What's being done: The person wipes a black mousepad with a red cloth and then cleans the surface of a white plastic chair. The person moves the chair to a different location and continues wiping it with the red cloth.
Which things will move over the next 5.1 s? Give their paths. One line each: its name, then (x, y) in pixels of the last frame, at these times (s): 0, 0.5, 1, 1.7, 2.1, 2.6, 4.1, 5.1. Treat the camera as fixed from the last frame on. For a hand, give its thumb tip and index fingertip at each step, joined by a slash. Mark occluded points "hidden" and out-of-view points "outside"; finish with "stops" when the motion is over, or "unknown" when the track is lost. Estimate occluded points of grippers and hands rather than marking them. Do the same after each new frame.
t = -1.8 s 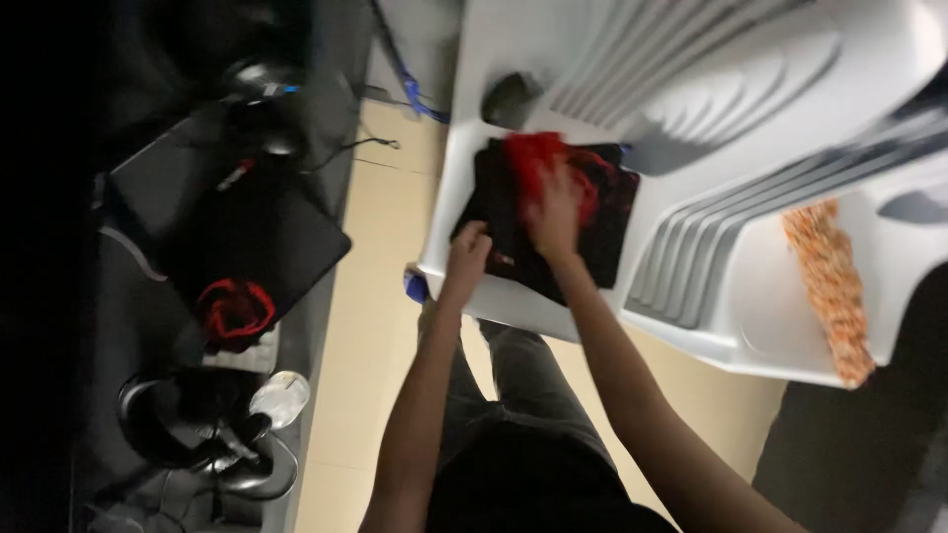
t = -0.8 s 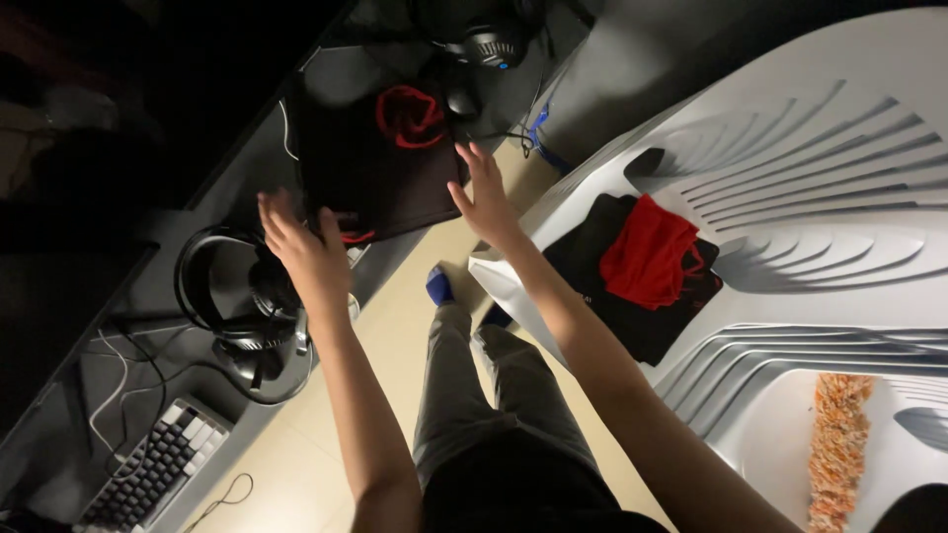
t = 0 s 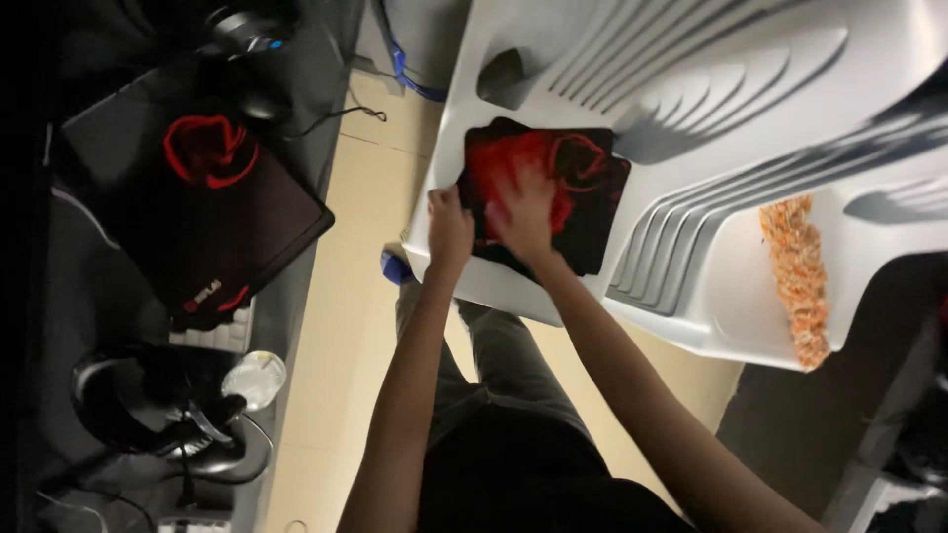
red cloth: (515, 178) (492, 146) (482, 190) (539, 163) (584, 190) (548, 211) (394, 241) (482, 205)
black mousepad with red logo: (539, 195) (536, 203) (531, 195) (534, 196) (534, 188) (527, 192) (212, 213) (212, 213)
black mousepad with red logo: hidden hidden hidden hidden hidden hidden (522, 209) (543, 201)
left hand: (469, 214)/(454, 188) (453, 219)/(446, 182) (428, 195)/(427, 188) (478, 211)/(459, 183) (482, 209)/(463, 176) (497, 220)/(474, 204) (366, 250)/(359, 230) (430, 213)/(436, 202)
right hand: (490, 210)/(499, 176) (475, 172)/(474, 128) (477, 218)/(470, 177) (510, 193)/(525, 152) (573, 223)/(573, 183) (529, 242)/(535, 200) (425, 227)/(401, 222) (463, 249)/(463, 203)

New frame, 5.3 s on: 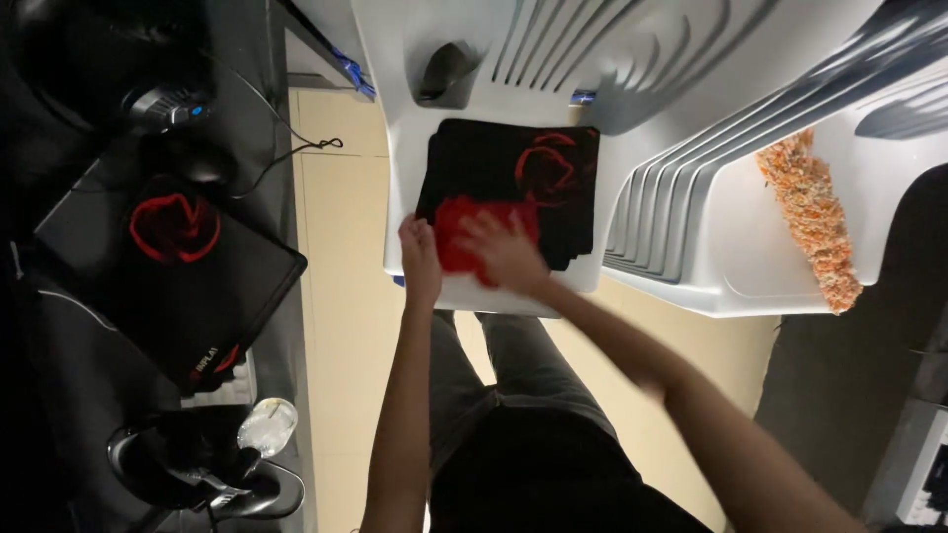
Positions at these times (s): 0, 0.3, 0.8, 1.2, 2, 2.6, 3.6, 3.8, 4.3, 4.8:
red cloth: (483, 237) (497, 152) (559, 137) (535, 227) (418, 238) (371, 240) (458, 188) (486, 206) (518, 214) (561, 135)
black mousepad with red logo: (507, 192) (512, 192) (515, 194) (514, 197) (347, 230) (186, 275) stops
black mousepad with red logo: hidden hidden hidden hidden (520, 185) (520, 185) (520, 193) (508, 185) (507, 192) (502, 201)
left hand: (427, 227)/(419, 214) (468, 251)/(459, 217) (470, 250)/(459, 211) (467, 238)/(457, 210) (335, 319)/(311, 277) (326, 304)/(297, 282) (449, 243)/(434, 218) (467, 253)/(449, 230) (489, 246)/(459, 215) (465, 247)/(451, 225)
right hand: (478, 272)/(460, 225) (473, 198)/(483, 146) (543, 184)/(540, 131) (518, 264)/(520, 220) (413, 244)/(389, 244) (380, 261)/(376, 235) (453, 231)/(451, 195) (495, 244)/(487, 210) (517, 252)/(511, 212) (550, 179)/(550, 131)

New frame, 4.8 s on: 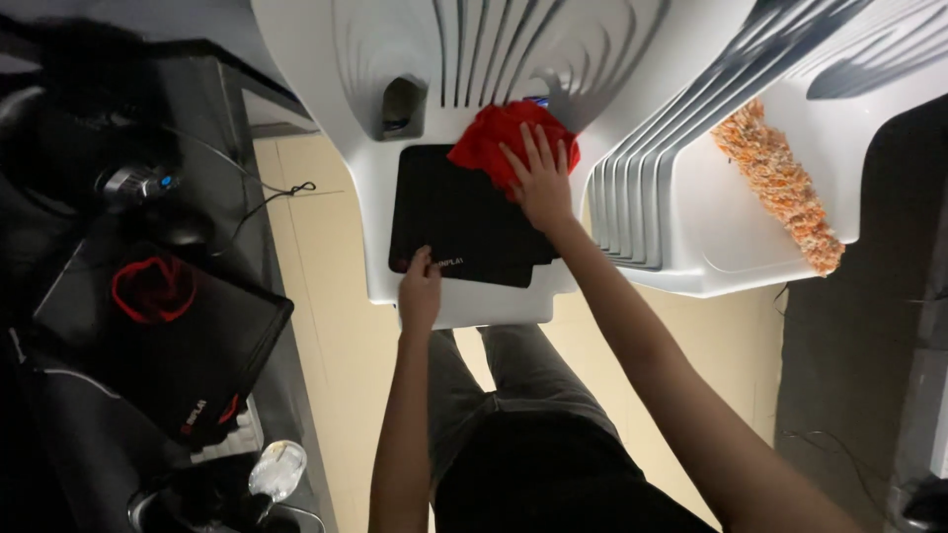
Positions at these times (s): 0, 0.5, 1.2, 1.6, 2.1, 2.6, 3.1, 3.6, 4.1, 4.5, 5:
red cloth: (512, 144) (509, 250) (475, 261) (300, 275) (348, 285) (436, 245) (447, 167) (533, 166) (524, 236) (527, 197) (483, 281)
black mousepad with red logo: (471, 215) (482, 222) (423, 256) (190, 333) (165, 334) stops
black mousepad with red logo: hidden hidden (515, 198) (515, 198) (515, 198) (502, 211) (493, 219) (476, 218) (480, 215) (480, 211) (463, 213)
left hand: (439, 265)/(424, 245) (439, 251)/(420, 238) (407, 317)/(405, 285) (143, 443)/(142, 433) (268, 370)/(246, 350) (422, 255)/(414, 230) (416, 255)/(408, 227) (421, 253)/(413, 221) (418, 251)/(413, 225) (448, 238)/(424, 224) (444, 248)/(448, 246)
right hand: (510, 187)/(501, 142) (511, 282)/(502, 256) (474, 263)/(450, 260) (305, 281)/(290, 283) (354, 300)/(353, 286) (438, 276)/(442, 228) (430, 187)/(434, 138) (509, 183)/(525, 145) (511, 265)/(513, 219) (503, 224)/(514, 176) (483, 293)/(487, 249)

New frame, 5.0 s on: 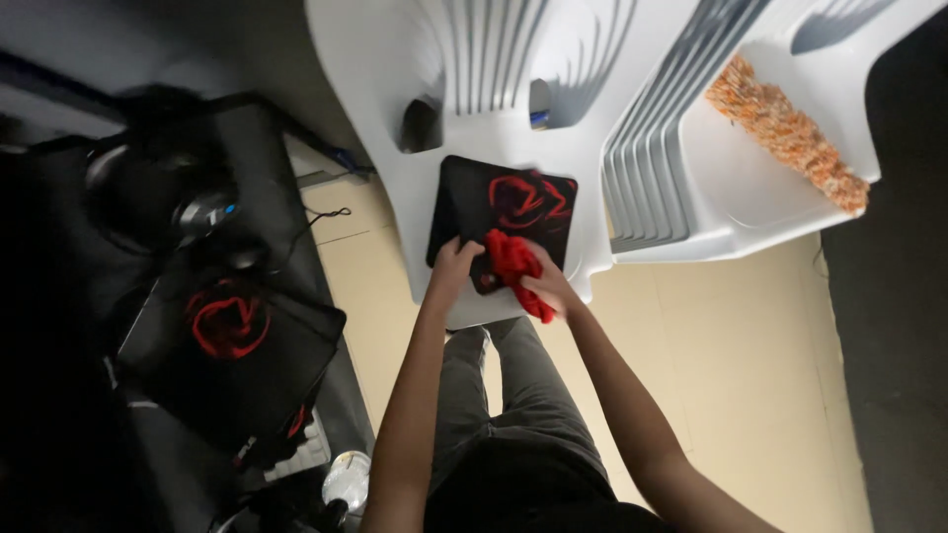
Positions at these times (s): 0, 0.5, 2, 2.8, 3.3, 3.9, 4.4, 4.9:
red cloth: (520, 271) (375, 285) (469, 189) (496, 159) (533, 207) (534, 233) (525, 220) (518, 246)
black mousepad with red logo: (489, 218) (312, 295) (240, 355) stops
black mousepad with red logo: (545, 222) (545, 222) (512, 236) (504, 229) (501, 222) (517, 218) (470, 239) (400, 312)
left hand: (478, 245)/(480, 246) (286, 364)/(291, 354) (433, 260)/(427, 231) (471, 256)/(444, 218) (500, 276)/(449, 221) (479, 235)/(464, 233) (476, 283)/(462, 288) (377, 382)/(372, 372)
right hand: (522, 282)/(519, 241) (386, 278)/(352, 276) (459, 218)/(457, 175) (475, 204)/(479, 179) (534, 246)/(523, 225) (526, 280)/(516, 252) (513, 241)/(499, 216) (432, 294)/(413, 288)

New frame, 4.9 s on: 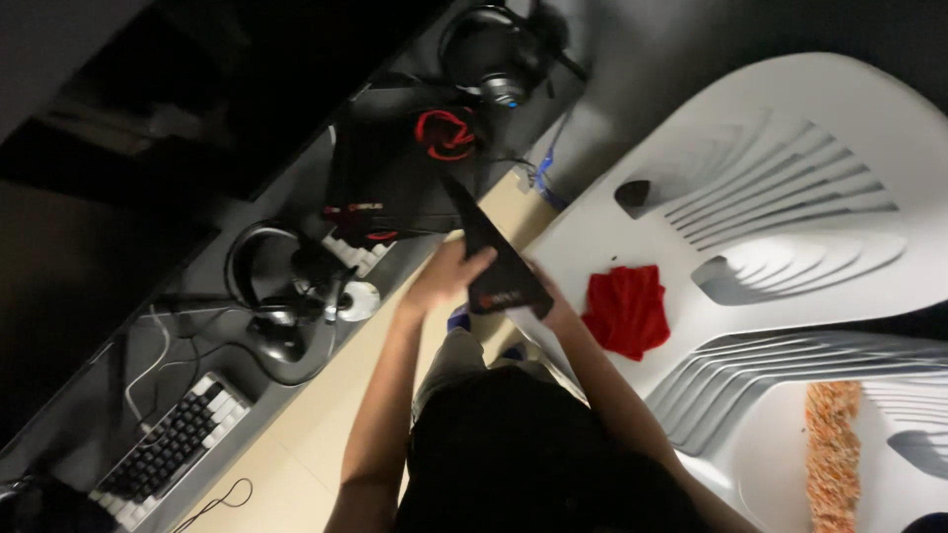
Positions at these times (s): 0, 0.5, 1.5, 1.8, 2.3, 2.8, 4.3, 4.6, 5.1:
red cloth: (625, 309) (625, 309) (592, 262) (615, 210) (659, 231) (646, 328) (908, 270) outside (897, 103)
black mousepad with red logo: (495, 259) (404, 165) (407, 174) stops
left hand: (493, 255)/(486, 251) (360, 197)/(328, 172) (532, 241)/(529, 232) (527, 232)/(525, 227) (565, 263)/(555, 232) (584, 292)/(590, 262) (765, 206)/(810, 163) (763, 147)/(804, 100) (812, 89)/(831, 36)
right hand: (525, 274)/(516, 259) (479, 205)/(492, 178) (566, 285)/(560, 270) (572, 225)/(598, 212) (630, 266)/(624, 240) (626, 342)/(624, 329) (849, 275)/(883, 251) (885, 257)/outside (818, 120)/(847, 80)

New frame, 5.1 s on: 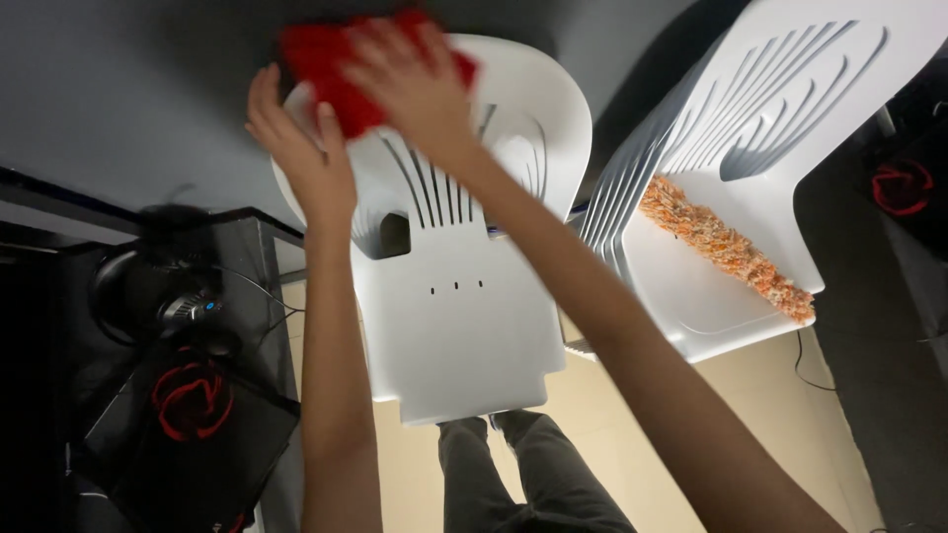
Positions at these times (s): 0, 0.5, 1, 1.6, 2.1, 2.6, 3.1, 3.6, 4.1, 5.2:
red cloth: (370, 71) (317, 122) (379, 262) (424, 185) (453, 186) (453, 166) (461, 266) (484, 348) (516, 334) (532, 318)
left hand: (328, 107)/(280, 69) (189, 167)/(244, 129) (348, 261)/(330, 251) (405, 210)/(388, 175) (465, 225)/(433, 187) (458, 194)/(439, 154) (460, 285)/(443, 255) (471, 367)/(452, 333) (467, 349)/(463, 335) (472, 326)/(458, 311)
right hand: (384, 96)/(355, 60) (326, 155)/(292, 116) (388, 279)/(373, 273) (432, 207)/(413, 196) (466, 203)/(439, 193) (458, 195)/(447, 176) (464, 290)/(451, 268) (488, 356)/(486, 318) (519, 339)/(523, 322) (532, 325)/(549, 304)

